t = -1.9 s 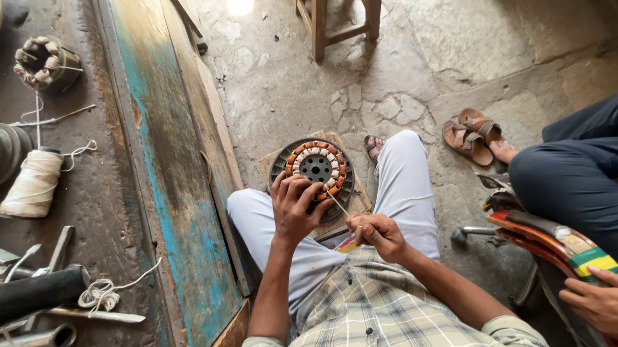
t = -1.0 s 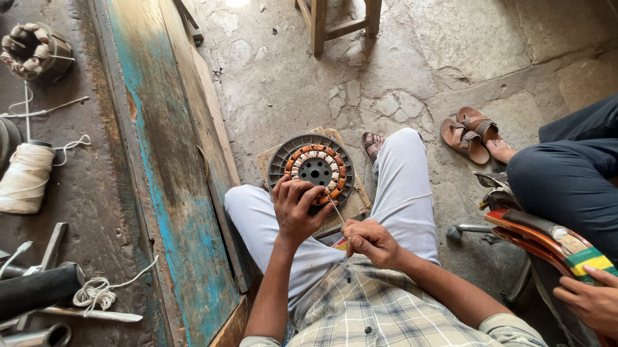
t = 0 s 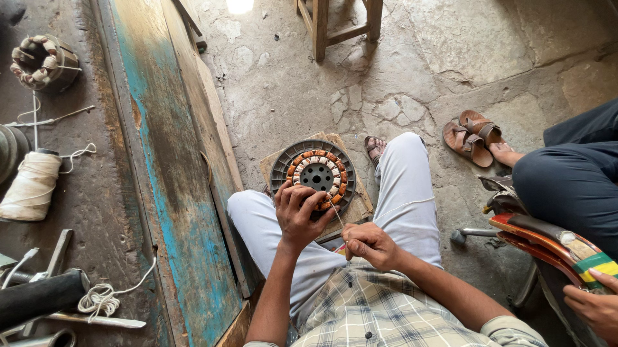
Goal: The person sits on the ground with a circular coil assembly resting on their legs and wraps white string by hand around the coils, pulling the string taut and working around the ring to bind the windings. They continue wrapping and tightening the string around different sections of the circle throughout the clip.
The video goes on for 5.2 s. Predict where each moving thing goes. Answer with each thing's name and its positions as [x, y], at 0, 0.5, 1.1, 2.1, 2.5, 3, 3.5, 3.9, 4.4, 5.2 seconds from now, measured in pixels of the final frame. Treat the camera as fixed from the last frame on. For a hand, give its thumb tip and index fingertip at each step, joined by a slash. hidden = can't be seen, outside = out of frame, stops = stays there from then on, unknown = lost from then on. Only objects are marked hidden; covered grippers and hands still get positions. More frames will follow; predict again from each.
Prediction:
left hand: [339, 208]/[324, 194] [339, 210]/[325, 196] [338, 210]/[325, 198] [339, 208]/[325, 196] [340, 207]/[327, 195] [340, 206]/[327, 194] [339, 206]/[327, 191] [339, 204]/[330, 191] [334, 210]/[321, 181] [330, 208]/[329, 188]
right hand: [351, 245]/[355, 256] [353, 247]/[356, 256] [354, 247]/[356, 257] [353, 245]/[356, 257] [353, 244]/[357, 256] [351, 244]/[354, 257] [351, 244]/[354, 256] [352, 242]/[354, 253] [362, 237]/[363, 251] [361, 236]/[364, 249]

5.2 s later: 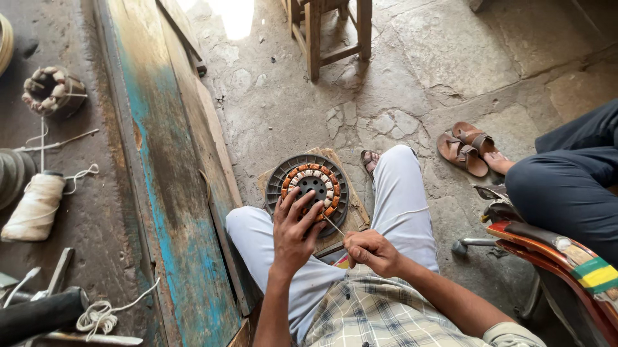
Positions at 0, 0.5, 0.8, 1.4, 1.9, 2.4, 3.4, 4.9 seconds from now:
white binding string: [335, 227] [335, 229] [339, 229] [335, 229] [335, 226] [360, 248] [428, 206] [422, 235]
left hand: [324, 223]/[322, 203] [328, 224]/[323, 204] [333, 223]/[327, 204] [303, 217]/[289, 189] [197, 219]/[221, 179] [357, 249]/[356, 231] [362, 251]/[368, 244] [385, 269]/[388, 260]
right hand: [354, 251]/[358, 263] [351, 255]/[356, 267] [352, 256]/[357, 268] [351, 256]/[355, 268] [349, 255]/[354, 268] [377, 269]/[373, 272] [545, 149]/[526, 147] [475, 156]/[476, 150]

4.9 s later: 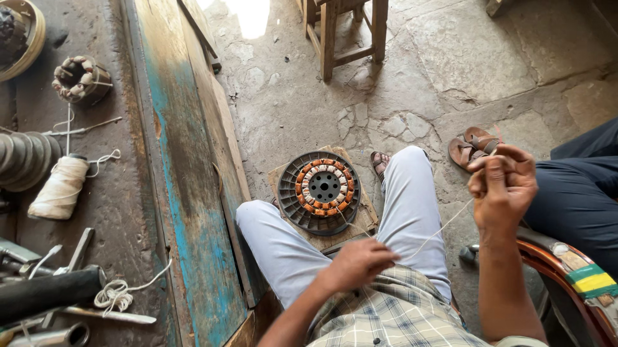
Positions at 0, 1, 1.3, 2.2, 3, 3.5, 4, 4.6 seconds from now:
white binding string: [435, 234] [368, 225] [375, 234] [357, 231] [376, 247] [386, 250] [326, 248] [355, 230]
left hand: [395, 267]/[399, 258] [345, 223]/[349, 217] [336, 220]/[340, 215] [333, 230]/[332, 226] [328, 227]/[326, 222] [347, 222]/[344, 214] [359, 254]/[356, 240] [363, 260]/[357, 247]
right hand: [493, 156]/[494, 150] [362, 208]/[362, 200] [358, 210]/[356, 201] [347, 202]/[350, 199] [337, 182]/[338, 176] [336, 189]/[332, 172] [332, 307]/[313, 305] [372, 266]/[362, 254]

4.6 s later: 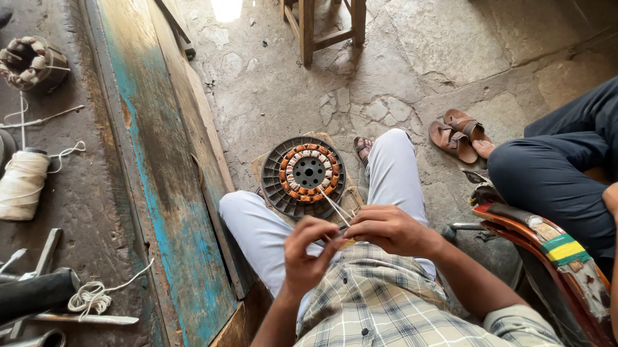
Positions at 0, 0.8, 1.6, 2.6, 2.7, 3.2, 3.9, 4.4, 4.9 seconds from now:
white binding string: [336, 209] [393, 182] [378, 191] [350, 201] [352, 201] [357, 199] [335, 205] stops
left hand: [344, 238]/[337, 226] [279, 202]/[291, 197] [315, 185]/[315, 173] [319, 200]/[318, 190] [319, 200]/[316, 190] [326, 206]/[322, 192] [324, 204]/[321, 194] [326, 201]/[321, 190] [328, 203]/[322, 188]
right hand: [354, 243]/[344, 233] [593, 145]/[567, 146] [445, 183]/[435, 182] [380, 211]/[374, 206] [387, 211]/[381, 204] [389, 205]/[383, 204] [382, 221]/[373, 240] [378, 210]/[375, 230] [371, 219]/[372, 236]

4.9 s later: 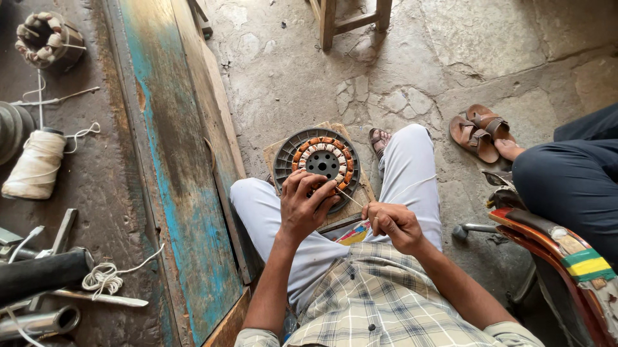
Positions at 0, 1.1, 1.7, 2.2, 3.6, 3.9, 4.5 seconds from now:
left hand: [340, 198]/[334, 182] outside [330, 201]/[320, 178] [329, 198]/[317, 180] [333, 200]/[335, 182] [330, 201]/[340, 185] [336, 200]/[328, 183]
right hand: [382, 218]/[382, 234] [371, 213]/[371, 227] [373, 218]/[373, 233] [370, 230]/[374, 242] [356, 236]/[361, 243] stops

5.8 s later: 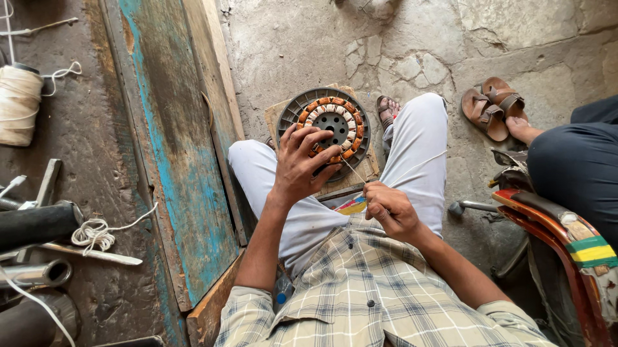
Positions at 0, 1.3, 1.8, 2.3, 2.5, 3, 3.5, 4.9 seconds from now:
white binding string: [354, 171] [457, 202] [396, 158] [401, 158] [383, 152] [398, 157] [395, 160] [457, 181]
left hand: [340, 167]/[339, 150] [403, 237]/[398, 231] [408, 192]/[413, 185] [404, 181]/[395, 155] [410, 201]/[409, 196] [402, 189]/[403, 183] [396, 179]/[395, 170] [392, 235]/[399, 232]
right hand: [369, 207]/[373, 216] [495, 183]/[503, 182] [417, 183]/[414, 161] [402, 206]/[395, 167] [425, 181]/[420, 145] [404, 200]/[400, 156] [396, 217]/[387, 167] [536, 116]/[537, 108]

